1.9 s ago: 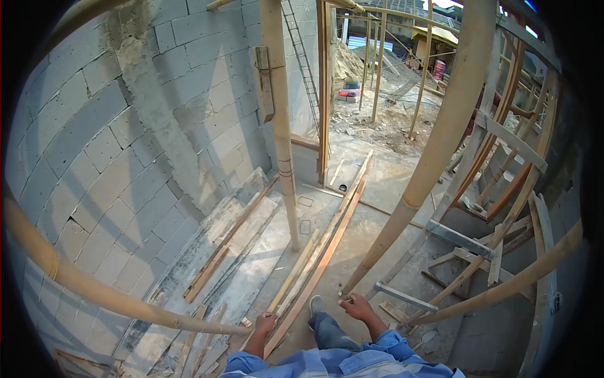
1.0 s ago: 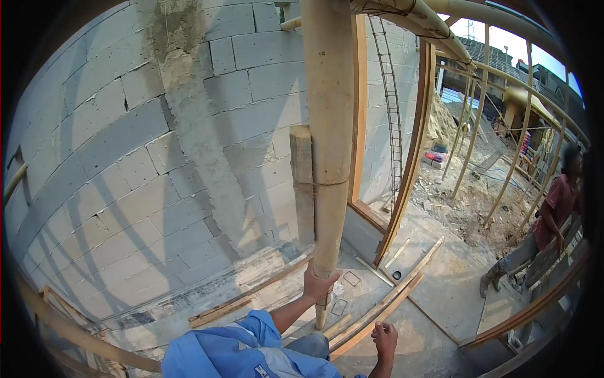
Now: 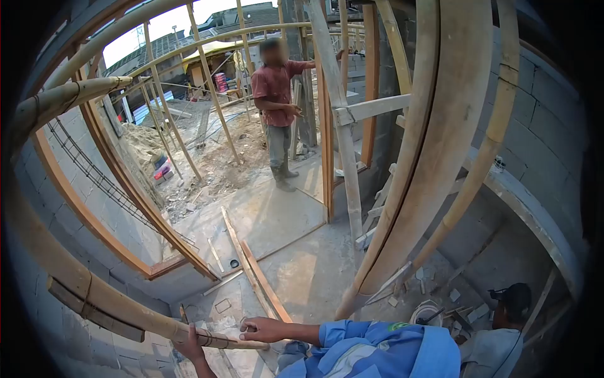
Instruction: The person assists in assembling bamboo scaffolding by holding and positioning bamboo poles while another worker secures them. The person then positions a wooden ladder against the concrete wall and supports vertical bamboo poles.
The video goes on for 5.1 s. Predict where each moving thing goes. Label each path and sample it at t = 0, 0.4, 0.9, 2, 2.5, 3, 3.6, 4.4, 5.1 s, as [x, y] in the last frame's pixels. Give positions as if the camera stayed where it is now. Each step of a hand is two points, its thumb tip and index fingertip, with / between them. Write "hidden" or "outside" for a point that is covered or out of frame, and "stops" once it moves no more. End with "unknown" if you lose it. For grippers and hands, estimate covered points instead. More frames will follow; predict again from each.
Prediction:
right hand: [241, 337]/[244, 332] [380, 335]/[379, 332] unknown

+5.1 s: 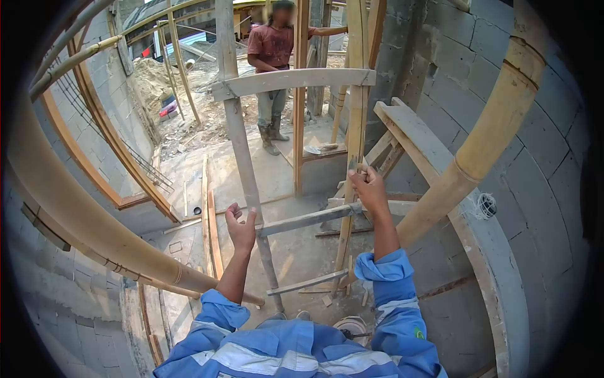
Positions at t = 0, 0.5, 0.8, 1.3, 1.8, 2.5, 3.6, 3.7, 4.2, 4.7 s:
wooden ladder with bamboo rails: [302, 151] [300, 148] [299, 152] [286, 190] [303, 256] outside outside outside outside outside
left hand: [255, 210]/[236, 204] [266, 195]/[254, 193] [266, 203]/[255, 204] [265, 270]/[248, 263] [277, 341]/[258, 333] outside outside outside outside outside
right hand: [350, 172]/[356, 166] [344, 134]/[361, 132] [344, 142]/[355, 141] [331, 162]/[338, 157] [330, 213]/[346, 196] [220, 334]/[222, 296] outside outside outside outside

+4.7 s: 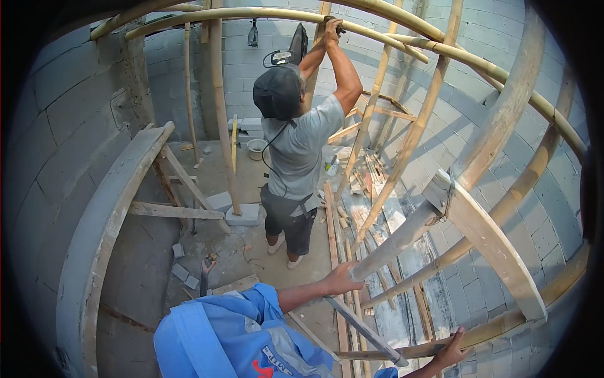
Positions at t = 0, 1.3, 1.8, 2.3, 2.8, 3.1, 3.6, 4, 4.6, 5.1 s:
wooden ladder with bamboo rails: [434, 295] [455, 327] [449, 302] [438, 280] [424, 269] [425, 271] [426, 268] [428, 267] stops
left hand: [363, 286]/[363, 269] [386, 306]/[388, 291] [382, 290]/[383, 273] [371, 269]/[371, 259] [367, 261]/[366, 249] stops
right hand: [462, 329]/[465, 333] [469, 355]/[471, 359] [469, 338]/[470, 347] [465, 312]/[467, 323] [461, 301]/[463, 308] [461, 302]/[463, 309] [461, 300]/[463, 308] [456, 299]/[469, 315] unknown

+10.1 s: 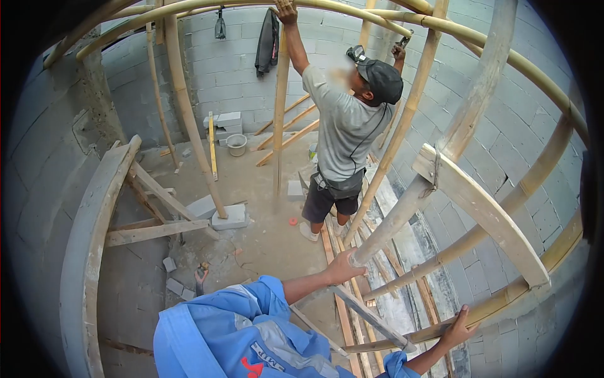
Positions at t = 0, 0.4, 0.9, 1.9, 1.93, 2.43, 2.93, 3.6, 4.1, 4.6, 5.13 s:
wooden ladder with bamboo rails: [429, 274] [430, 271] [431, 275] [435, 272] [437, 271] [427, 268] [450, 287] [449, 298] [417, 306] [379, 313] [301, 310]
left hand: [367, 271]/[364, 257] [366, 271]/[364, 257] [364, 273]/[357, 253] [363, 275]/[358, 269] [362, 275]/[357, 269] [347, 267]/[344, 255] [362, 285]/[358, 269] [353, 304]/[345, 289] unknown
right hand: [468, 306]/[474, 309] [469, 306]/[473, 309] [468, 309]/[472, 313] [468, 313]/[474, 317] [467, 314]/[473, 318] [466, 307]/[466, 309] [539, 330]/[539, 308] [564, 271]/[561, 260] unknown

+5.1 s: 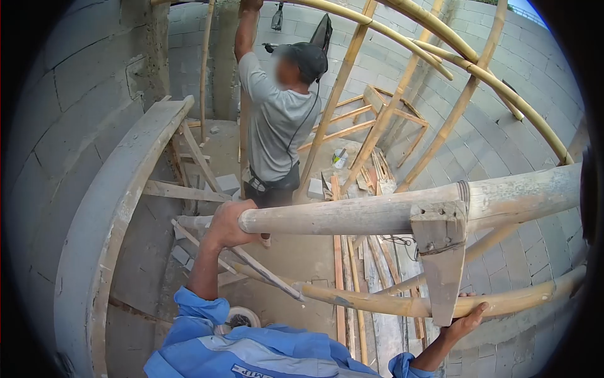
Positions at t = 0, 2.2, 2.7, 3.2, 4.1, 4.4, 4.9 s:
wooden ladder with bamboo rails: [363, 265] hidden hidden [384, 345] [496, 297] [524, 277] [527, 270]

